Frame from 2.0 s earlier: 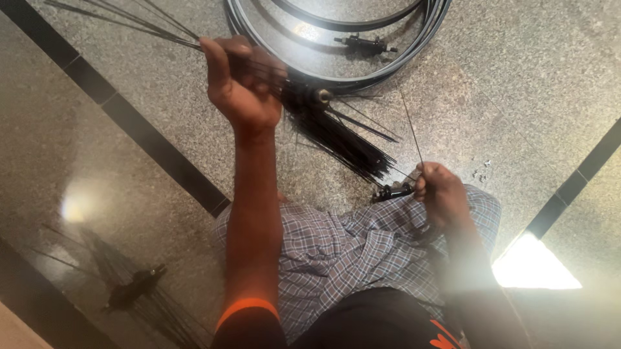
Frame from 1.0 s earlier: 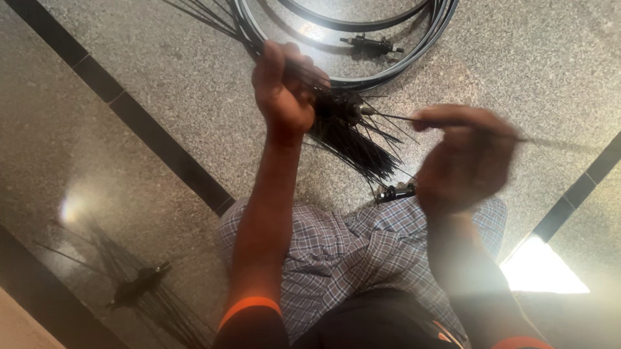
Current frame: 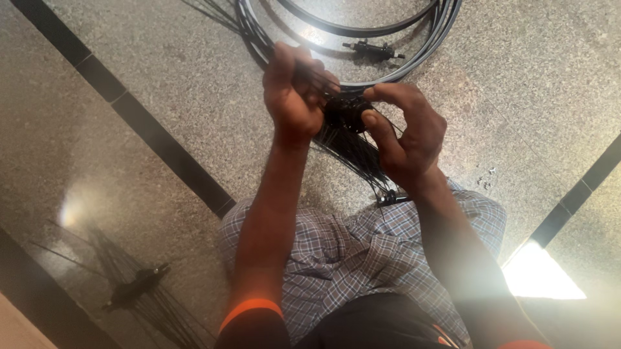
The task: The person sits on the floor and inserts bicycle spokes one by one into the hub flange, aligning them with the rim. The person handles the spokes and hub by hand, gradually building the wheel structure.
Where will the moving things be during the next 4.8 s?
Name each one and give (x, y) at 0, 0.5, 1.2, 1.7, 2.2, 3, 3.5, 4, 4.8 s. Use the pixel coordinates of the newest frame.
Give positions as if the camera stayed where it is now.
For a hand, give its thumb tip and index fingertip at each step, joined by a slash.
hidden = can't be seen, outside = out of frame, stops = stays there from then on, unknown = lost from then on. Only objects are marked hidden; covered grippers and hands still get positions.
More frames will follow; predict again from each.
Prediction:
black bicycle hub with spokes: (347, 111) (328, 113) (321, 110) (308, 108) (319, 111) (331, 118) (333, 121) (336, 120) (339, 124)
small bunch of black spokes: (379, 131) (379, 131) (379, 131) (370, 150) (440, 101) (482, 126) (446, 169) (404, 156) (466, 161)
left hand: (276, 50)/(301, 80) (295, 60)/(304, 80) (257, 56)/(282, 69) (221, 44)/(255, 63) (246, 41)/(275, 60) (268, 50)/(289, 72) (271, 50)/(289, 76) (274, 50)/(293, 76) (269, 46)/(296, 72)
right hand: (367, 109)/(375, 92) (388, 114)/(388, 109) (339, 139)/(344, 128) (358, 139)/(358, 136) (425, 103)/(417, 100) (476, 134)/(464, 121) (421, 164)/(427, 144) (378, 139)/(375, 129) (420, 153)/(408, 134)

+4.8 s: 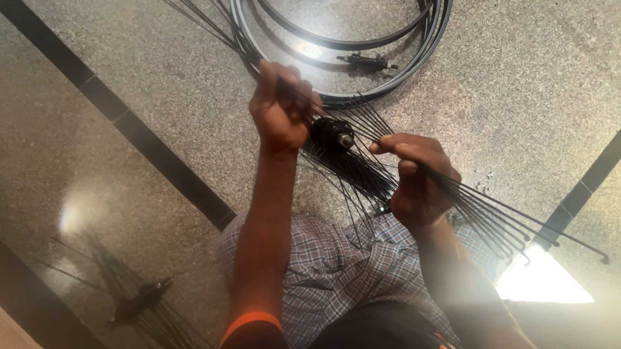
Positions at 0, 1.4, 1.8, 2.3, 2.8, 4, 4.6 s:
black bicycle hub with spokes: (332, 136) (329, 126) (331, 125) (331, 123) (334, 120) (335, 100) (335, 99)
small bunch of black spokes: (444, 184) (471, 160) (470, 135) (470, 93) (423, 87) (489, 112) (467, 86)
left hand: (259, 63)/(287, 87) (256, 56)/(280, 84) (259, 55)/(282, 81) (259, 52)/(284, 81) (258, 53)/(283, 80) (238, 68)/(271, 77) (238, 69)/(273, 76)
right hand: (411, 165)/(398, 146) (449, 159)/(428, 136) (440, 126)/(417, 117) (436, 98)/(419, 99) (374, 107)/(381, 106) (482, 105)/(450, 104) (433, 76)/(411, 88)

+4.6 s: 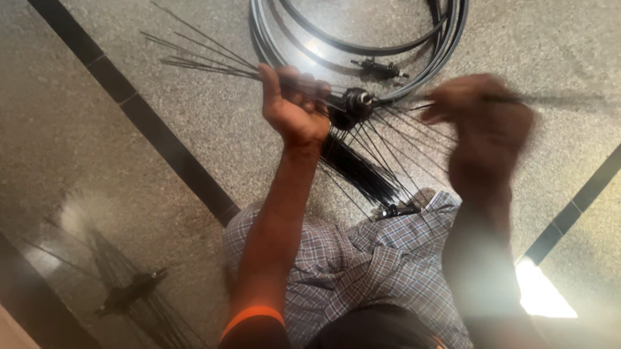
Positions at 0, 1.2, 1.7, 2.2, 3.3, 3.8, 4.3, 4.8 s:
black bicycle hub with spokes: (351, 106) (350, 101) (351, 103) (349, 107) (355, 114) (354, 118) stops
small bunch of black spokes: (490, 99) (482, 134) (511, 111) (503, 112) (504, 133) (503, 130) (502, 127) (503, 136)
left hand: (260, 68)/(292, 79) (257, 71)/(289, 81) (260, 70)/(292, 82) (259, 68)/(292, 82) (271, 68)/(300, 83) (274, 71)/(302, 88) (276, 68)/(305, 83) (282, 69)/(309, 89)
right hand: (457, 88)/(433, 98) (451, 123)/(430, 125) (501, 105)/(469, 111) (478, 118)/(442, 110) (488, 132)/(458, 136) (521, 133)/(481, 119) (509, 130)/(472, 119) (497, 137)/(463, 129)

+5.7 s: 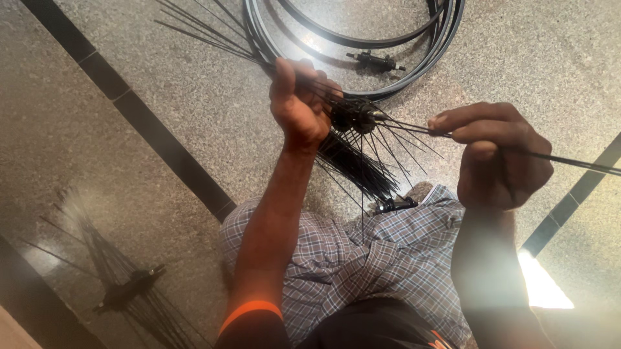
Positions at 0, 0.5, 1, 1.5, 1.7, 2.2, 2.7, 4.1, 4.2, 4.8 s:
black bicycle hub with spokes: (354, 115) (353, 114) (354, 115) (358, 124) (360, 133) (392, 208) (422, 210) (371, 126) (373, 127) (374, 142)
small bunch of black spokes: (505, 146) (502, 144) (473, 128) hidden hidden hidden hidden hidden hidden hidden
left hand: (280, 66)/(307, 81) (282, 66)/(311, 81) (288, 61)/(311, 80) (311, 68)/(324, 83) (314, 71)/(330, 90) (426, 158)/(416, 176) (455, 159)/(447, 161) (370, 78)/(374, 98) (367, 81)/(373, 101) (360, 77)/(368, 96)
right hand: (486, 148)/(460, 132) (484, 147)/(460, 132) (498, 129)/(511, 97) (440, 127)/(439, 93) (423, 136)/(408, 116) (389, 141)/(381, 147) (444, 143)/(428, 127) (391, 98)/(388, 107) (396, 99)/(394, 104) (387, 101)/(379, 93)

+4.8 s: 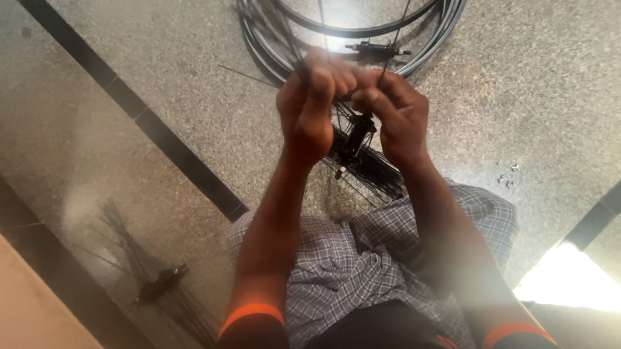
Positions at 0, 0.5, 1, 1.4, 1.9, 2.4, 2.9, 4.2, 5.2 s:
black bicycle hub with spokes: (355, 139) (349, 130) (343, 133) (344, 138) (348, 145) (338, 148) (334, 152) (320, 152) (297, 154)
left hand: (318, 75)/(336, 93) (300, 75)/(323, 92) (310, 73)/(334, 84) (315, 82)/(339, 92) (317, 86)/(343, 101) (290, 85)/(320, 77) (242, 100)/(281, 97) (291, 95)/(328, 86) (301, 85)/(308, 69)
right hand: (372, 91)/(364, 83) (401, 80)/(395, 72) (395, 76)/(389, 69) (381, 80)/(378, 80) (382, 75)/(375, 71) (343, 121)/(346, 111) (353, 141)/(353, 140) (318, 122)/(318, 121) (323, 92)/(318, 100)

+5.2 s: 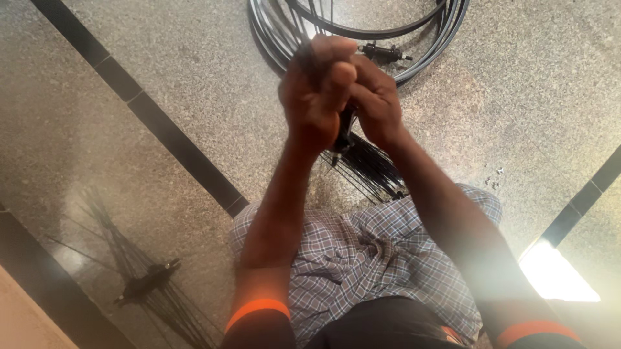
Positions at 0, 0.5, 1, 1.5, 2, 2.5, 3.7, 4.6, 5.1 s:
black bicycle hub with spokes: (342, 134) (343, 132) (416, 115) (421, 103) (389, 56) (179, 175) (186, 229) stops
left hand: (341, 69)/(347, 54) (375, 65)/(345, 29) (382, 130)/(389, 82) (395, 132)/(422, 98) (331, 108)/(334, 86) (198, 239)/(175, 230) (190, 121)/(168, 118) (370, 73)/(366, 71) (370, 72)/(369, 72)
right hand: (345, 83)/(337, 91) (324, 108)/(323, 68) (481, 75)/(482, 45) (485, 36)/(490, 18) outside (139, 125)/(153, 99) (147, 144)/(156, 142) (404, 170)/(404, 164) (419, 197)/(409, 188)

